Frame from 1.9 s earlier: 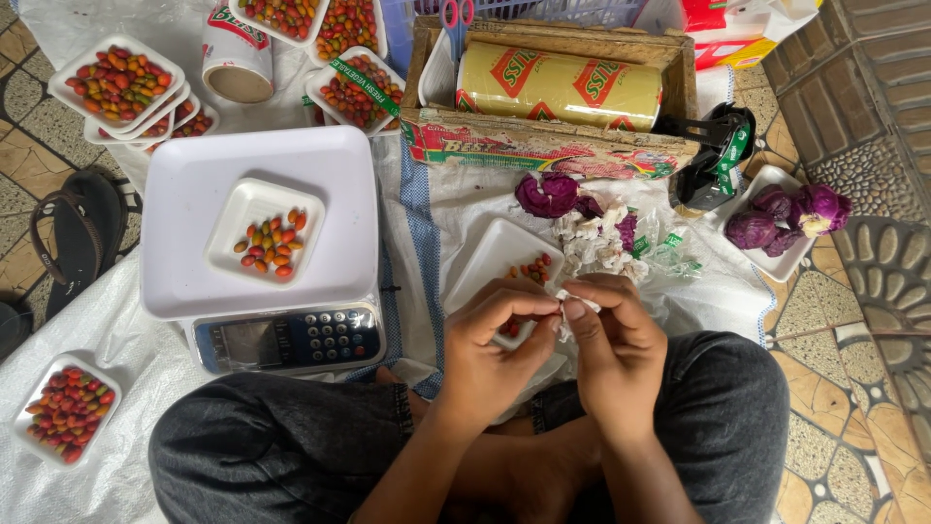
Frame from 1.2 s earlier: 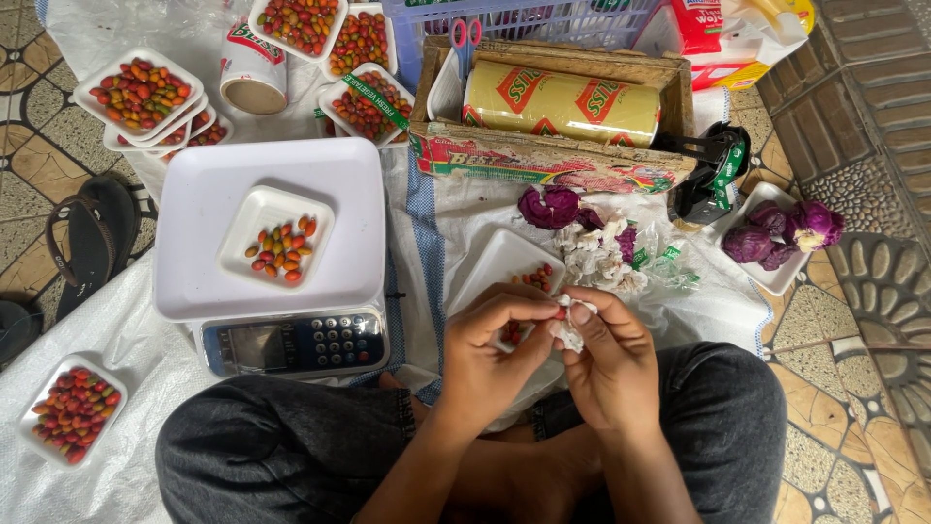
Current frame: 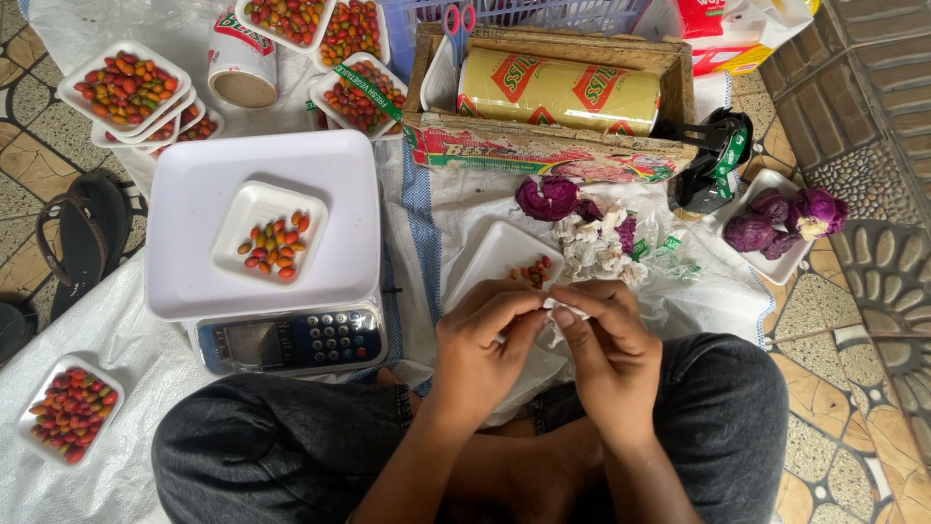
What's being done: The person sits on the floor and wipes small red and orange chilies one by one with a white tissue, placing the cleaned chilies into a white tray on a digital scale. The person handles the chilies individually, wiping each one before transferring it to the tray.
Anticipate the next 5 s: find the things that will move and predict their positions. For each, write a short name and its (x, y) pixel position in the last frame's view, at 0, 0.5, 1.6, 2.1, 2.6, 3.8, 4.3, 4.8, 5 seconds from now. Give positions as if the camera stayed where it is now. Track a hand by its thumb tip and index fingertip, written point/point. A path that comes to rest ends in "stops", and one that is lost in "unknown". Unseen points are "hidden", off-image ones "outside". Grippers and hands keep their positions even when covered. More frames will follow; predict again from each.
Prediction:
crumpled white tissue: (560, 311) (561, 306) (576, 321) (544, 335) (575, 315) (529, 288) stops
small red-orange chili: hidden hidden (571, 319) (522, 286) (545, 299) (500, 302) (346, 224) (321, 249) (312, 258)
left hand: (545, 309)/(546, 299) (548, 312)/(547, 308) (567, 318)/(570, 306) (517, 286)/(527, 281) (556, 306)/(550, 286) (489, 307)/(505, 307) (336, 235)/(338, 223) (297, 227)/(293, 229) (295, 224)/(288, 227)
right hand: (561, 313)/(558, 290) (561, 307)/(558, 287) (583, 306)/(568, 290) (560, 314)/(548, 304) (574, 306)/(575, 290) (530, 283)/(524, 277) (535, 280)/(533, 270) stops

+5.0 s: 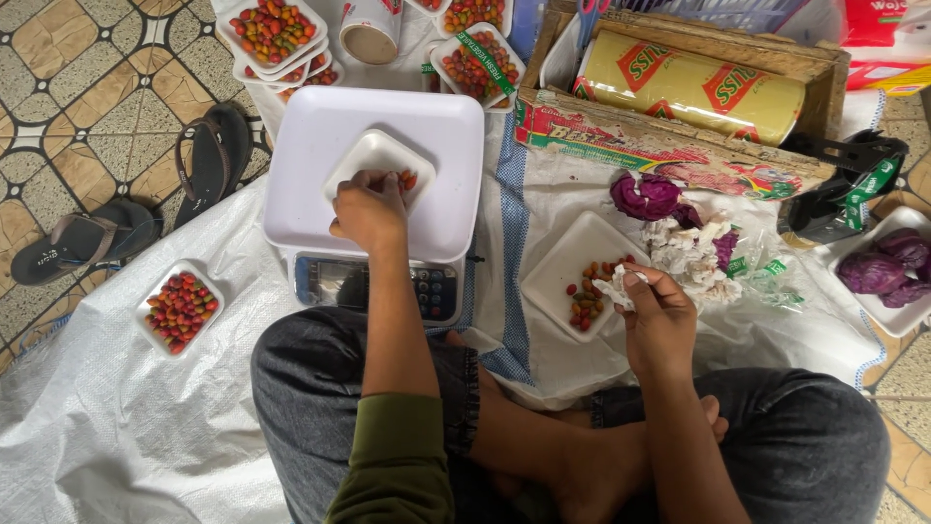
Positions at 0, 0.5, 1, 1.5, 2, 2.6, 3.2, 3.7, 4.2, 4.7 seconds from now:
crumpled white tissue: (617, 287) (651, 280) (639, 277) (662, 311) (698, 321) (691, 334) (673, 322) (680, 328) (689, 339) (699, 337)
small red-orange chili: (419, 210) (392, 228) stops
small dark red chili: hidden hidden hidden (652, 289) (697, 327) (684, 321) (660, 298) (670, 304) (690, 317) (696, 327)
left hand: (392, 179)/(385, 181) (568, 285)/(572, 279) (586, 284)/(590, 271) (653, 300)/(656, 273) (692, 326)/(705, 310) (686, 328)/(694, 301) (666, 309)/(667, 280) (671, 310)/(674, 285) (685, 317)/(697, 302) (692, 329)/(701, 309)
right hand: (630, 277)/(629, 267) (663, 274)/(668, 263) (650, 273)/(654, 262) (654, 306)/(667, 292) (701, 307)/(698, 293) (704, 316)/(704, 304) (677, 311)/(681, 301) (690, 311)/(692, 302) (696, 322)/(690, 310) (711, 317)/(708, 306)

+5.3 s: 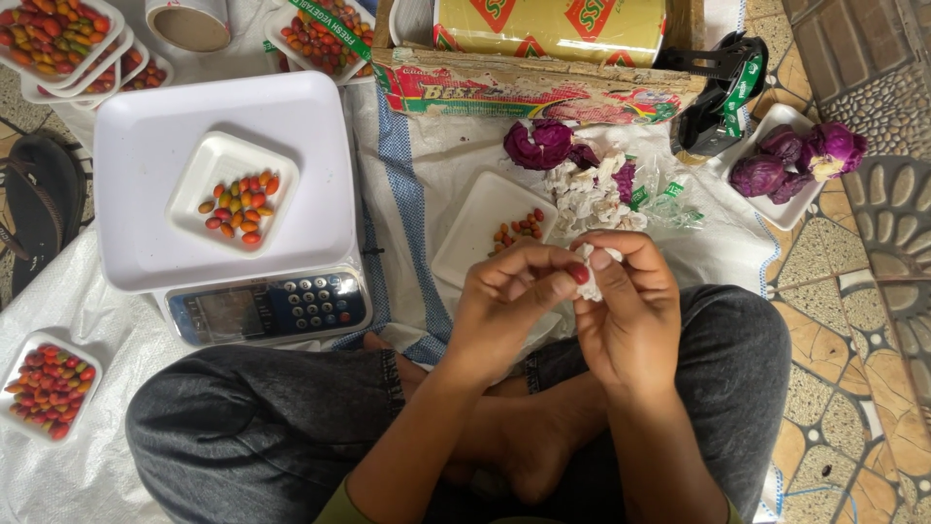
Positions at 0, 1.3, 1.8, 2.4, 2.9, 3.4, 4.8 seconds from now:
crumpled white tissue: (591, 272) (567, 274) (574, 277) (580, 273) (571, 283) (578, 273) (575, 288)
small dark red chili: (577, 272) (551, 266) (563, 262) (570, 271) (559, 266) (556, 264) (562, 279)
left hand: (582, 280)/(583, 256) (551, 265)/(555, 250) (563, 268)/(561, 247) (572, 277)/(567, 251) (558, 270)/(557, 244) (575, 282)/(561, 246) (569, 286)/(565, 264)
right hand: (599, 254)/(593, 242) (569, 255)/(570, 247) (574, 251)/(566, 243) (586, 251)/(576, 239) (581, 258)/(576, 249) (575, 259)/(581, 247) (570, 259)/(565, 251)

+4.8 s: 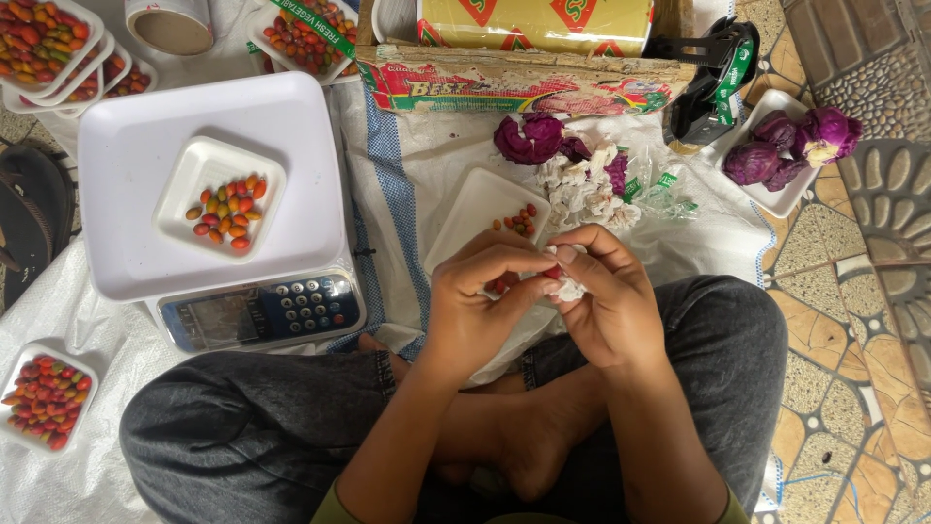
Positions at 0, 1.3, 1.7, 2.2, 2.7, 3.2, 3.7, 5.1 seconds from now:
crumpled white tissue: (567, 279) (521, 261) (526, 277) (535, 272) (552, 257) (586, 244) (639, 242) (564, 263)
small dark red chili: (553, 271) (557, 316) (339, 193) hidden hidden hidden hidden hidden
left hand: (561, 278)/(555, 256) (555, 329)/(552, 308) (352, 202)/(332, 183) (261, 209)/(251, 203) (270, 289)/(252, 308) (557, 384)/(553, 408) (530, 230)/(553, 213) (570, 251)/(558, 246)
right hand: (562, 251)/(557, 243) (519, 260)/(518, 259) (527, 257)/(520, 250) (537, 253)/(531, 248) (559, 235)/(554, 230) (598, 225)/(593, 215) (658, 227)/(656, 216) (566, 248)/(568, 237)

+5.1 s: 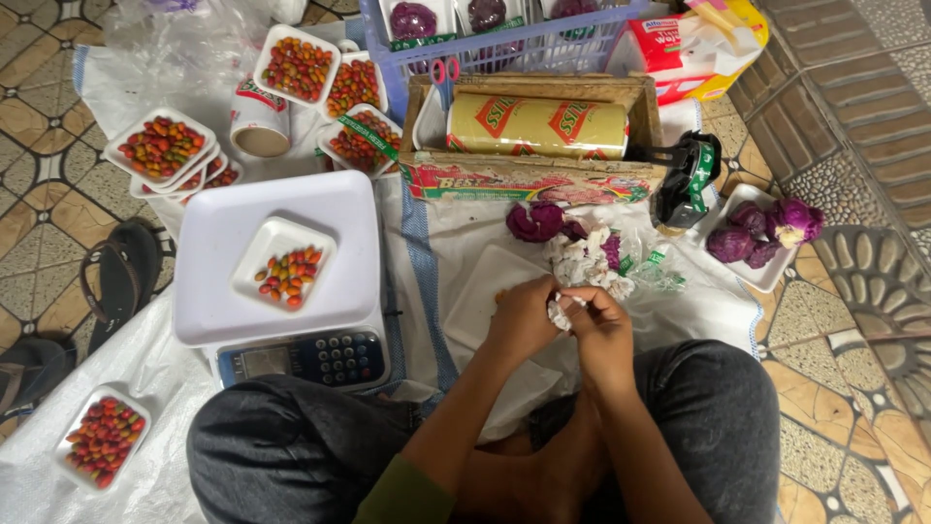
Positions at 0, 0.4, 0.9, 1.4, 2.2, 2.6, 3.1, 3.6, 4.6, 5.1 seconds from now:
crumpled white tissue: (561, 311) (536, 320) (513, 313) (526, 320) (530, 317) (515, 315) (518, 312) (531, 309) (520, 310) (521, 309)
small red chili: hidden (511, 330) (508, 320) (520, 326) (523, 320) (512, 315) (510, 315) (510, 304) (516, 312) (516, 313)
left hand: (568, 304)/(558, 301) (525, 336)/(517, 328) (517, 321)/(510, 316) (525, 326)/(520, 318) (522, 322)/(520, 310) (515, 314)/(516, 311) (508, 311)/(514, 307) (510, 307)/(510, 294) (517, 311)/(517, 302) (520, 314)/(517, 307)
right hand: (562, 298)/(564, 290) (533, 312)/(532, 304) (526, 312)/(514, 300) (530, 317)/(522, 306) (532, 313)/(525, 300) (520, 311)/(512, 299) (526, 305)/(518, 295) (539, 302)/(530, 293) (525, 304)/(518, 298) (527, 305)/(520, 297)

